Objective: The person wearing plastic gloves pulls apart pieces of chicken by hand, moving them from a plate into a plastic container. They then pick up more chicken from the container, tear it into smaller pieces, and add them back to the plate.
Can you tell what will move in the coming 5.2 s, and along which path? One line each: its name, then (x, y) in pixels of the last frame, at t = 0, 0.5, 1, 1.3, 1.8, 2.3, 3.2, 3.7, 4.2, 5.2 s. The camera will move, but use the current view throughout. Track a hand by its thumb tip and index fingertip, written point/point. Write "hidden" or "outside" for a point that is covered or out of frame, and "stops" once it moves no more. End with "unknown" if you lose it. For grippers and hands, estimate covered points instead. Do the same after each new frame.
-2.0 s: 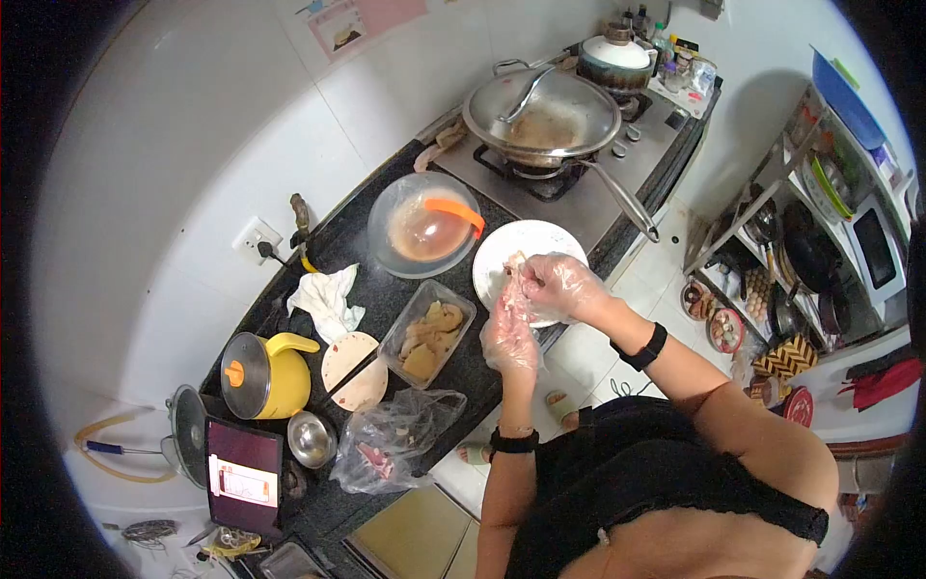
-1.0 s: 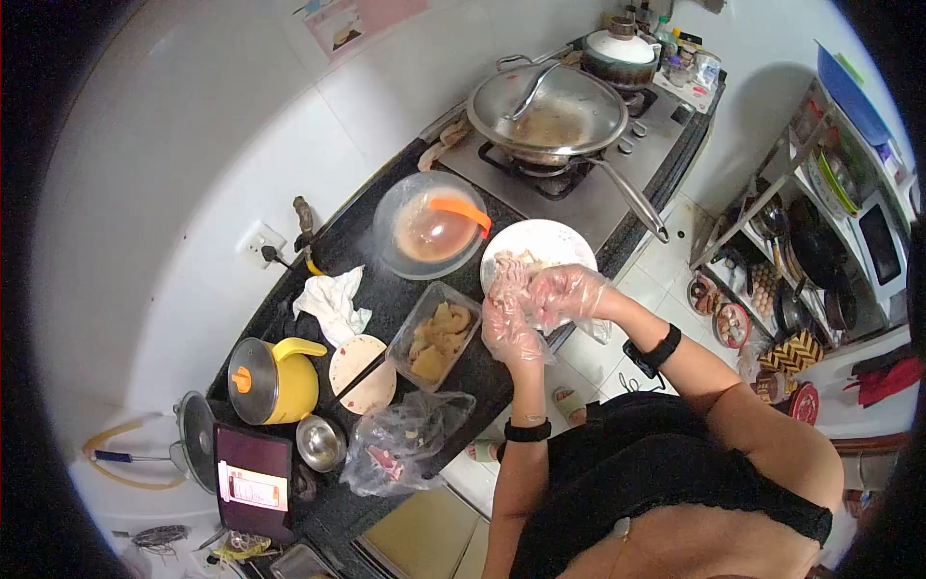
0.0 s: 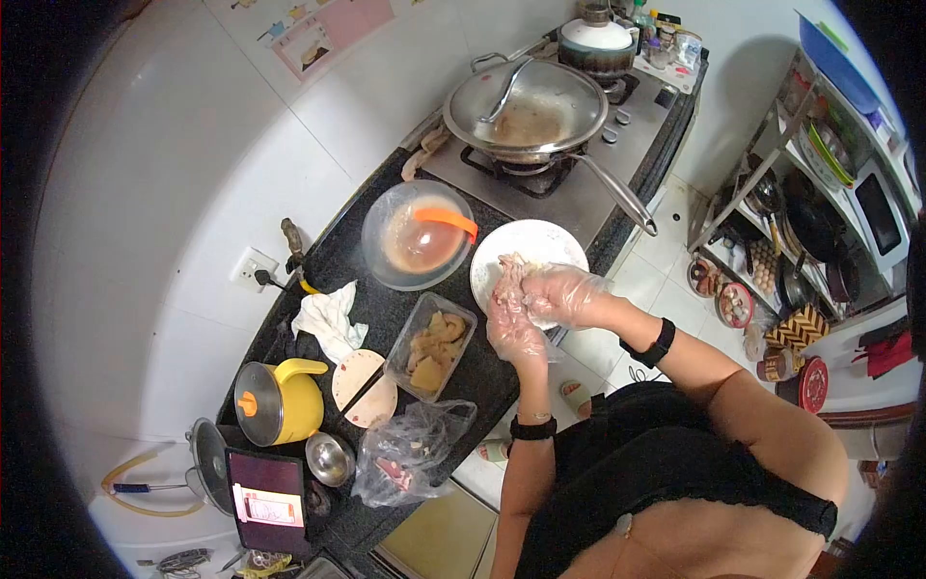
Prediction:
left hand: (517, 290)/(506, 278) (502, 298)/(486, 280) (507, 294)/(500, 283) (522, 300)/(505, 286) (529, 311)/(524, 297) (525, 311)/(514, 292) (523, 300)/(515, 293) (530, 299)/(514, 283) (523, 298)/(509, 279) (528, 303)/(516, 282)
right hand: (534, 307)/(532, 299) (556, 284)/(562, 280) (546, 294)/(534, 277) (544, 299)/(539, 279) (538, 308)/(540, 284) (529, 301)/(533, 284) (536, 284)/(528, 274) (540, 264)/(541, 260) (544, 288)/(527, 265) (543, 283)/(536, 278)

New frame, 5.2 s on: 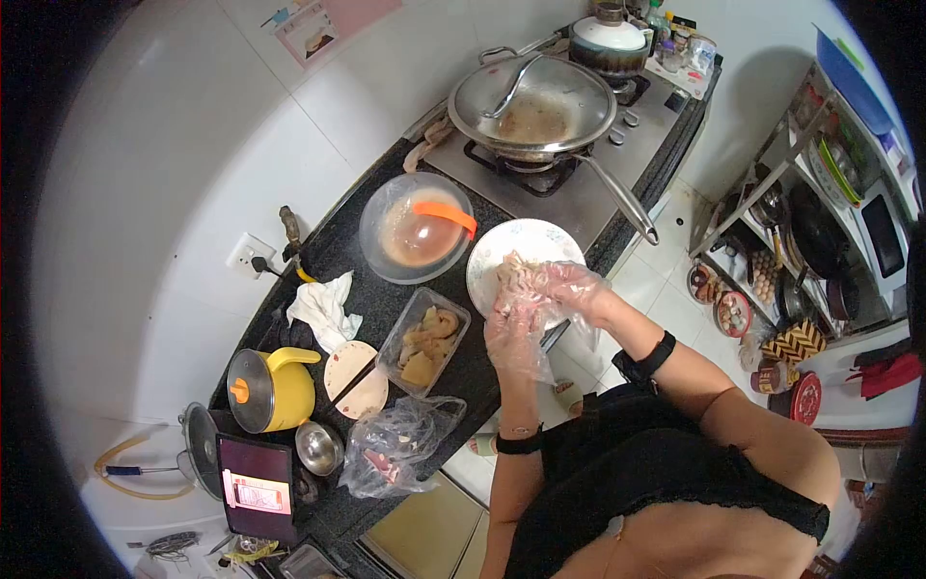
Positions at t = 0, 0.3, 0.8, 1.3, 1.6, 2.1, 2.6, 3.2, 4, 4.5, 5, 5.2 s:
pink bony chicken piece: (521, 289) (532, 287) (542, 303) (532, 298) (532, 294) (534, 303) (538, 307) (537, 303) (534, 299) (539, 305) (518, 304) (519, 319)
left hand: (523, 305)/(512, 282) (530, 314)/(528, 299) (525, 325)/(522, 320) (530, 307)/(524, 293) (536, 310)/(533, 292) (537, 319)/(523, 296) (535, 321)/(530, 303) (544, 320)/(534, 295) (545, 320)/(540, 305) (541, 316)/(537, 300) (520, 326)/(525, 316) (508, 343)/(514, 334)
right hand: (540, 286)/(532, 280) (542, 285)/(537, 276) (551, 290)/(548, 278) (544, 293)/(531, 273) (546, 285)/(539, 267) (546, 310)/(541, 299) (547, 320)/(546, 307) (545, 314)/(540, 300) (548, 313)/(551, 301) (544, 310)/(538, 294) (533, 286)/(535, 288) (539, 272)/(517, 268)

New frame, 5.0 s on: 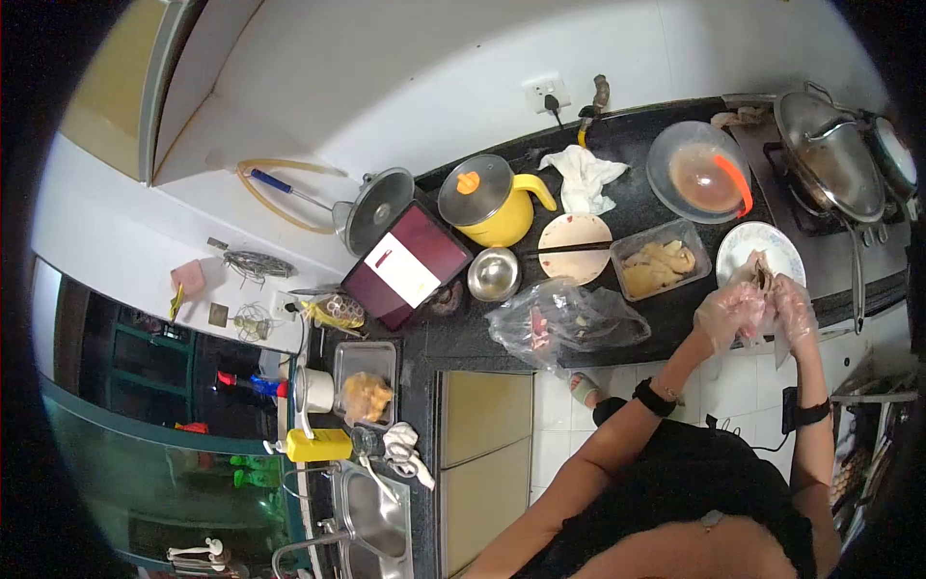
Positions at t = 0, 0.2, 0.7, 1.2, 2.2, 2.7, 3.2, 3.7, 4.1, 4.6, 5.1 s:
pink bony chicken piece: (758, 289) (753, 300) (760, 289) (766, 285) (747, 292) (744, 292) (771, 291) (764, 291) (769, 298) (771, 313) (764, 322)
left hand: (754, 304)/(759, 302) (740, 309)/(745, 307) (742, 303)/(746, 294) (745, 295)/(746, 285) (729, 301)/(732, 294) (731, 307)/(729, 300) (756, 316)/(757, 296) (760, 309)/(755, 298) (763, 313)/(756, 311) (767, 319)/(760, 317) (770, 323)/(759, 323)
right hand: (776, 285)/(769, 291) (788, 280)/(771, 264) (798, 258)/(792, 270) (797, 287)/(789, 288) (779, 296)/(780, 280) (744, 300)/(738, 281) (777, 300)/(769, 285) (777, 305)/(776, 279) (779, 314)/(775, 293) (782, 309)/(775, 295) (777, 325)/(777, 311)

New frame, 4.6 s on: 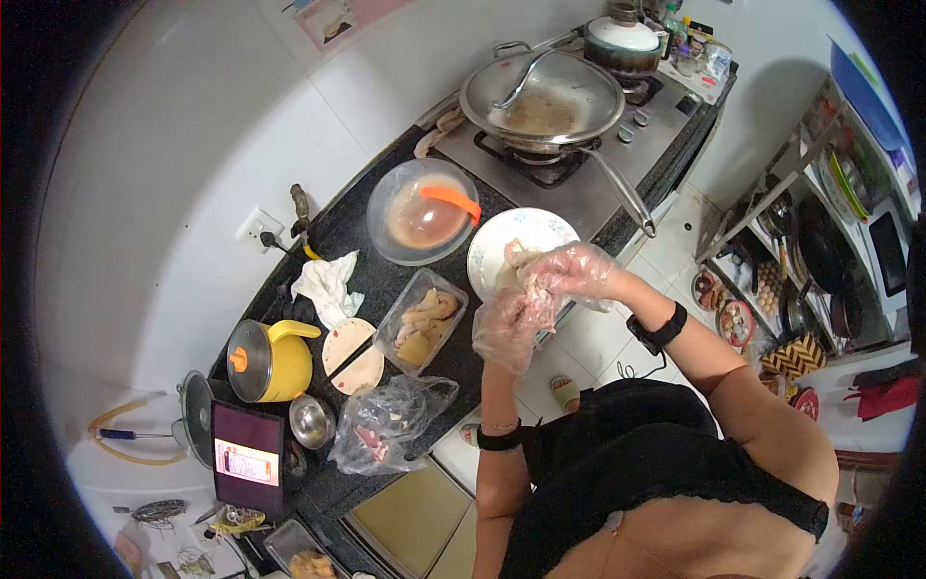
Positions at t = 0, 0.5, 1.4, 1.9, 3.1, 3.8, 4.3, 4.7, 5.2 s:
pink bony chicken piece: (538, 300) (538, 312) (532, 347) (522, 300) (525, 283) (525, 291) (366, 450) (369, 447) (372, 444)
left hand: (537, 309)/(531, 311) (543, 310)/(534, 316) (532, 339)/(530, 352) (524, 313)/(517, 306) (524, 300)/(528, 289) (526, 309)/(524, 294) (362, 460)/(357, 450) (366, 431)/(360, 443) (417, 351)/(405, 344)
right hand: (547, 288)/(532, 280) (553, 304)/(545, 291) (551, 278)/(531, 266) (546, 290)/(532, 277) (544, 256)/(540, 254) (553, 277)/(539, 270) (544, 281)/(539, 274) (554, 283)/(551, 279) (497, 319)/(492, 311)

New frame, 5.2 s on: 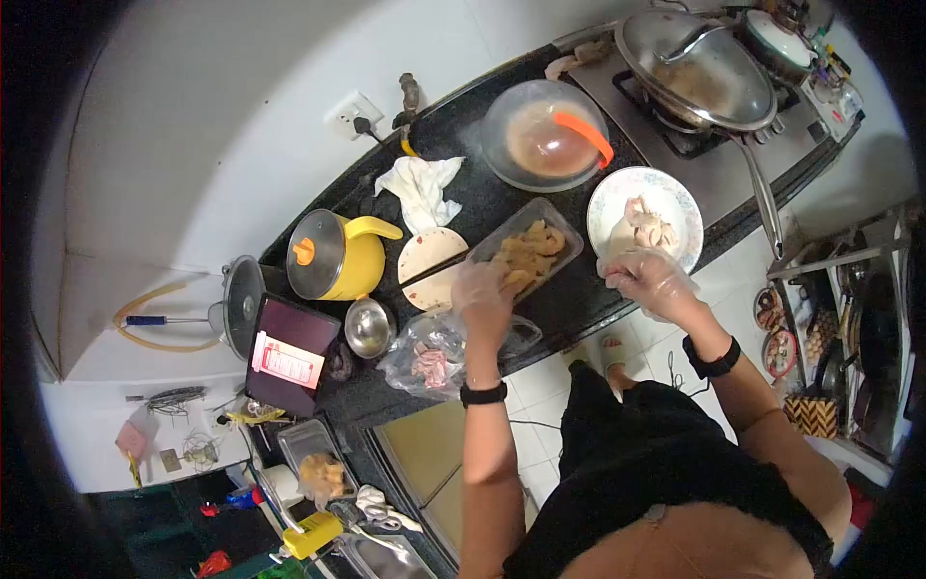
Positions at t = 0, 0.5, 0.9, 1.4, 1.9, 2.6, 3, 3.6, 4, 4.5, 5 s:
yellow-skinned chicken piece: (509, 278) (511, 273) (527, 262) (567, 240) (595, 233) (616, 233) (635, 244) (566, 268) (416, 326) (371, 387) (405, 372)
left hand: (513, 285)/(504, 274) (501, 280)/(495, 273) (511, 287)/(501, 279) (547, 276)/(535, 271) (573, 253)/(576, 236) (633, 267)/(627, 223) (621, 256)/(613, 223) (599, 293)/(592, 269) (419, 329)/(433, 322) (370, 385)/(382, 376) (422, 374)/(416, 360)
right hand: (617, 281)/(613, 272) (514, 273)/(510, 264) (539, 243)/(529, 245) (589, 214)/(580, 209) (608, 205)/(600, 207) (631, 260)/(633, 255) (665, 271)/(645, 263) (628, 278)/(627, 274) (462, 352)/(463, 345) (411, 382)/(416, 378) (429, 383)/(432, 376)

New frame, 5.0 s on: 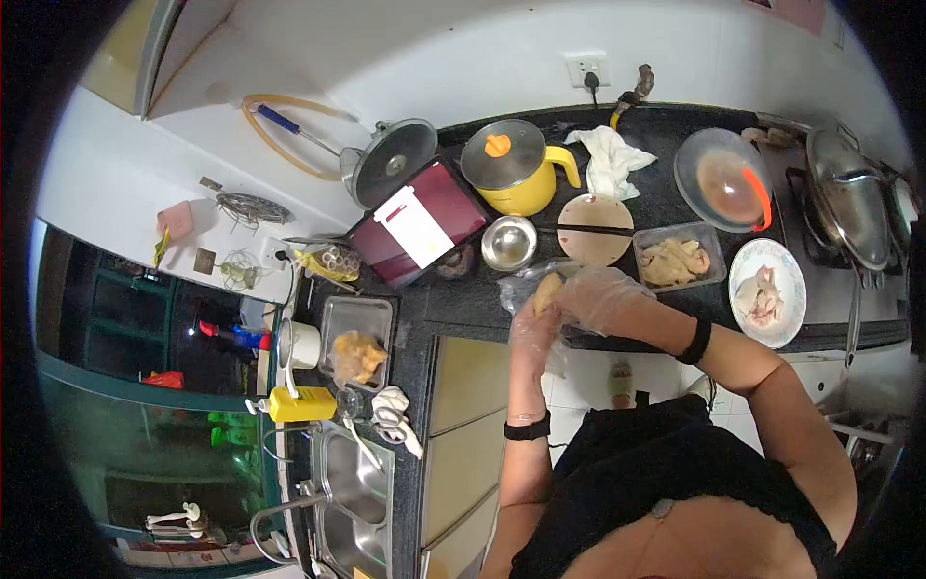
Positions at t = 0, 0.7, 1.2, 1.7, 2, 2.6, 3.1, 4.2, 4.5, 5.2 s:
yellow-skinned chicken piece: (546, 294) (541, 297) (552, 298) (505, 316) (520, 316) (567, 306) (577, 310) (584, 300) (595, 291) (604, 283)
left hand: (556, 305)/(553, 291) (559, 299)/(555, 290) (570, 305)/(566, 291) (518, 315)/(522, 309) (501, 316)/(527, 303) (561, 297)/(577, 309) (559, 292)/(564, 290) (576, 303)/(572, 300) (587, 301)/(581, 283) (598, 289)/(592, 274)
right hand: (575, 311)/(578, 307) (565, 300)/(572, 300) (572, 291)/(575, 297) (612, 253)/(607, 246) (577, 305)/(570, 286) (573, 294)/(579, 311) (590, 298)/(591, 300) (601, 314)/(604, 324) (612, 323)/(617, 333) (620, 288)/(619, 281)

